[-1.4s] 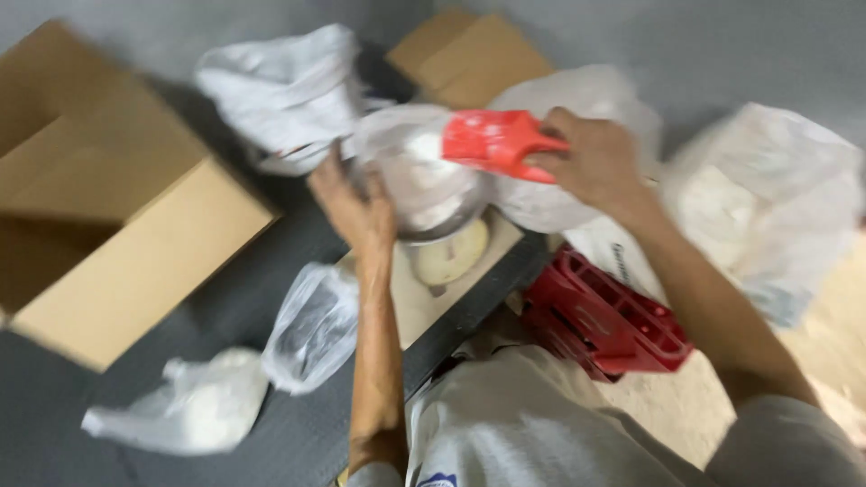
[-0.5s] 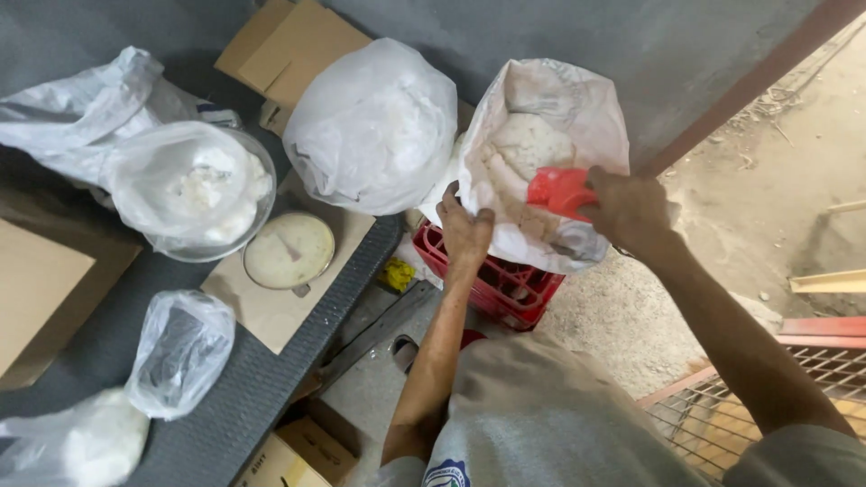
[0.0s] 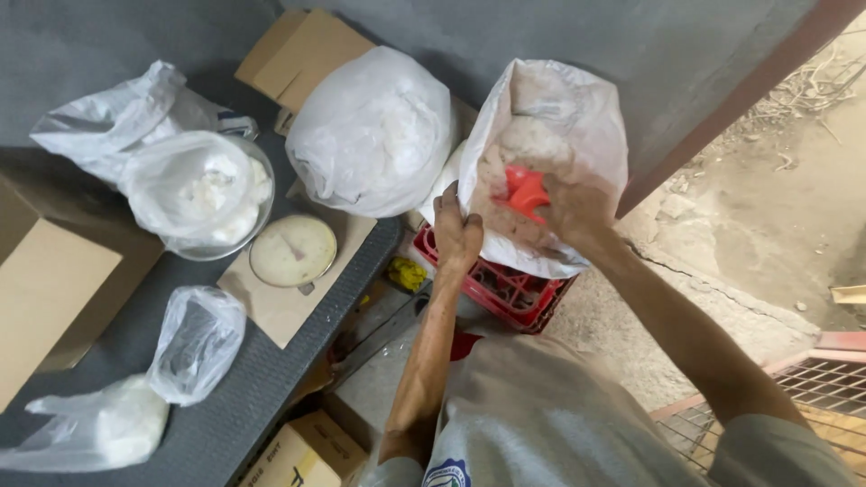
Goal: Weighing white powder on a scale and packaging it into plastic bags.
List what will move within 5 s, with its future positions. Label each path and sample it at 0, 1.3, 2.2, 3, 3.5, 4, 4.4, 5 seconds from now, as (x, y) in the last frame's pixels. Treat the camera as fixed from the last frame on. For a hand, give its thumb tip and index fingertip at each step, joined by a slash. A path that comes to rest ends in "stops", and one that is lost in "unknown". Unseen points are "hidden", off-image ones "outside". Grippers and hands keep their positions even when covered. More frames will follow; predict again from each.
red plastic scoop: (525, 191) (523, 165) (503, 175) (500, 185) (529, 170) (483, 192) (494, 187) (524, 171)
white woven sack of powder: (544, 165) (538, 168) (530, 158) (509, 161) (491, 164) (487, 159) (492, 158) (506, 171)
left hand: (472, 218)/(453, 182) (472, 185)/(473, 164) (473, 178)/(463, 155) (459, 183)/(450, 153) (446, 186)/(440, 153) (448, 183)/(442, 152) (452, 183)/(444, 149) (464, 192)/(441, 147)
right hand: (531, 215)/(550, 197) (536, 186)/(548, 163) (511, 191)/(518, 165) (499, 195)/(509, 180) (534, 182)/(546, 155) (485, 201)/(491, 177) (492, 202)/(504, 181) (532, 189)/(551, 182)

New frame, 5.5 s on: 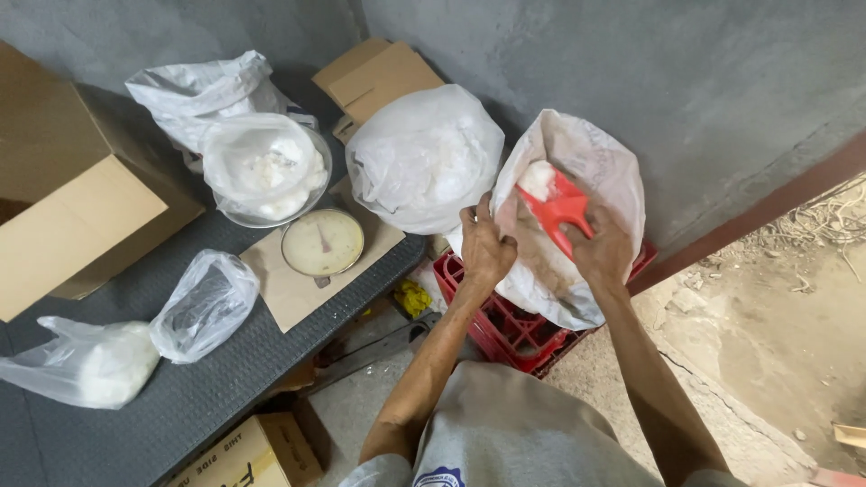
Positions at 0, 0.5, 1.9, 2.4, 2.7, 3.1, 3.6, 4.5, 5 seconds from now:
red plastic scoop: (558, 207) (582, 203) (318, 151) (283, 147) (277, 138) (264, 134) (275, 144) (581, 162) (612, 257)
clear plastic bag of white powder: (264, 166) (264, 166) (298, 166) (290, 161) (293, 161) (294, 163) (293, 159) stops
white woven sack of powder: (566, 216) (543, 211) (323, 191) (323, 191) (323, 191) (323, 191) (323, 191) (323, 191) (621, 207)
left hand: (502, 243)/(482, 196) (501, 236)/(482, 199) (260, 166)/(251, 159) (251, 162)/(249, 152) (251, 166)/(249, 156) (252, 166)/(247, 152) (254, 166)/(246, 152) (339, 159)/(313, 140) (550, 269)/(517, 217)
right hand: (561, 227)/(578, 210) (591, 227)/(609, 217) (332, 160)/(346, 135) (294, 146)/(279, 125) (278, 124)/(271, 119) (276, 132)/(273, 123) (291, 146)/(286, 124) (587, 173)/(623, 157) (622, 272)/(634, 254)

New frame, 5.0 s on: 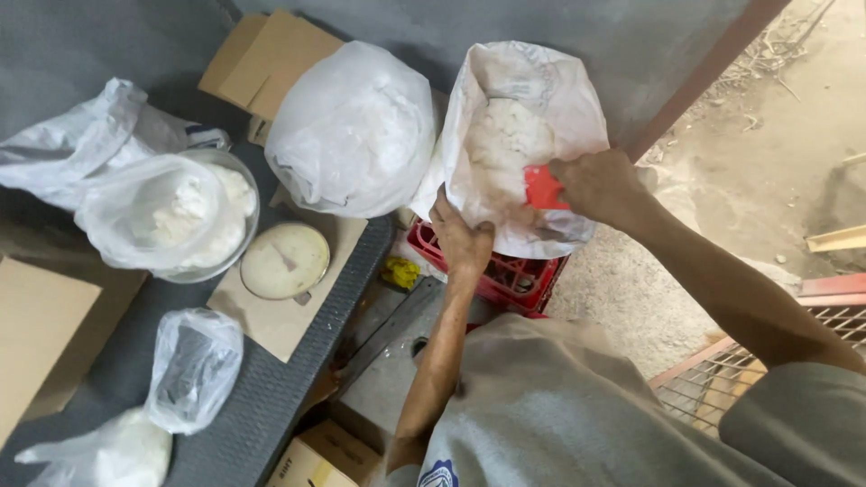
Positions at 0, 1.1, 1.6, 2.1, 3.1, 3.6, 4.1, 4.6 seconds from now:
red plastic scoop: (545, 187) (516, 209) (500, 195) (514, 138) (496, 170) (498, 180) (506, 182) (536, 213)
left hand: (489, 223)/(438, 184) (486, 228)/(456, 191) (484, 235)/(458, 198) (488, 209)/(463, 193) (483, 201)/(458, 186) (484, 200)/(467, 188) (468, 203)/(443, 191) (482, 225)/(456, 197)
right hand: (559, 198)/(564, 175) (528, 227)/(531, 207) (501, 204)/(516, 186) (518, 150)/(529, 141) (495, 183)/(508, 164) (493, 198)/(501, 184) (521, 190)/(530, 180) (537, 224)/(548, 209)

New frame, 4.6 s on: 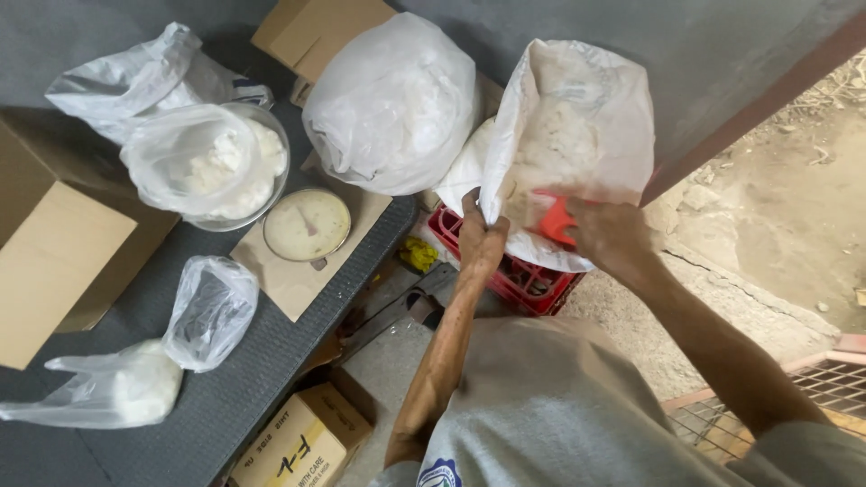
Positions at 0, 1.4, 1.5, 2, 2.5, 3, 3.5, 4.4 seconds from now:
red plastic scoop: (559, 219) (553, 167) (562, 164) (552, 186) (574, 174) (571, 170) (590, 153) (410, 129)
white woven sack of powder: (564, 153) (564, 151) (564, 151) (561, 143) (573, 150) (572, 142) (570, 142) (609, 144)
left hand: (501, 224)/(479, 191) (494, 234)/(475, 218) (505, 251)/(505, 250) (566, 251)/(567, 258) (565, 257)/(572, 264) (566, 244)/(572, 261) (545, 258)/(542, 256) (316, 249)/(307, 236)
right hand: (558, 230)/(572, 217) (569, 169)/(574, 165) (580, 163)/(582, 168) (572, 192)/(578, 196) (593, 188)/(603, 188) (589, 187)/(607, 183) (620, 170)/(634, 164) (452, 122)/(462, 112)

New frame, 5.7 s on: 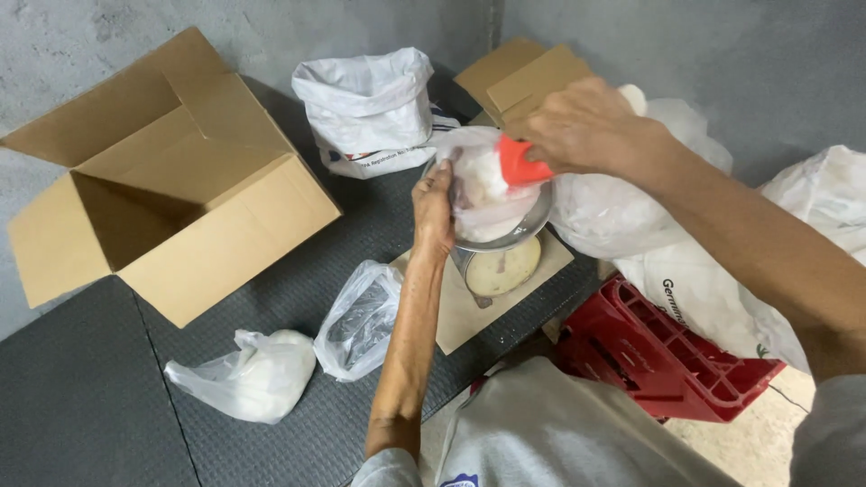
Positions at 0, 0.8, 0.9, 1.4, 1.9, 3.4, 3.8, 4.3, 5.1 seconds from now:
red plastic scoop: (522, 160) (493, 173) (498, 167) (497, 158) (516, 144) (519, 128) (534, 140) stops
clear plastic bag of white powder: (487, 183) (472, 179) (471, 174) (481, 176) (485, 184) (491, 181) (488, 175) (499, 180) (492, 180)
left hand: (448, 162)/(464, 154) (427, 146)/(446, 138) (426, 145)/(446, 139) (437, 161)/(446, 149) (456, 187)/(453, 188) (457, 192)/(467, 176) (461, 177)/(456, 157) (468, 185)/(456, 149) (466, 157)/(465, 134)
right hand: (537, 150)/(535, 136) (499, 150)/(504, 157) (498, 152)/(511, 153) (513, 140)/(499, 133) (537, 143)/(514, 116) (536, 116)/(506, 86) (547, 126)/(523, 104) (545, 128)/(525, 105) (552, 132)/(543, 114)

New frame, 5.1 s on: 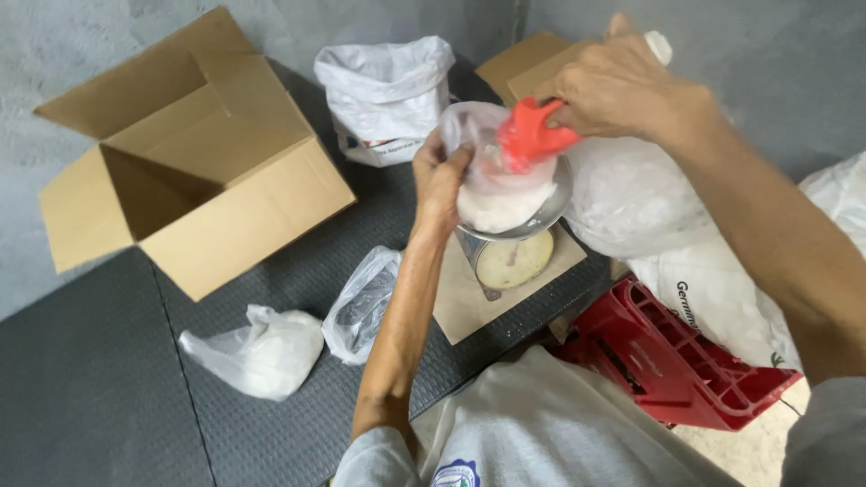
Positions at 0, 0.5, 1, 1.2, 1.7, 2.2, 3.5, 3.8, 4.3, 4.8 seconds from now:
red plastic scoop: (536, 133) (535, 134) (539, 123) (533, 120) (663, 130) outside (777, 252) (745, 281) (750, 293) (745, 287)
white woven sack of powder: (758, 277) (758, 277) (758, 277) (758, 277) (758, 277) (758, 277) outside outside outside outside
left hand: (472, 146)/(473, 123) (462, 144)/(457, 106) (466, 136)/(456, 116) (462, 139)/(444, 115) (472, 150)/(432, 120) (728, 252)/(717, 217) (743, 312)/(722, 266) (747, 298)/(718, 258) (746, 293)/(708, 256) (755, 294)/(724, 259)
right hand: (559, 123)/(551, 105) (559, 113)/(560, 114) (577, 106)/(577, 98) (561, 120)/(547, 86) (719, 140)/(736, 129) outside (802, 271)/(787, 263) (738, 299)/(747, 279) (749, 305)/(761, 288) (738, 300)/(744, 280)

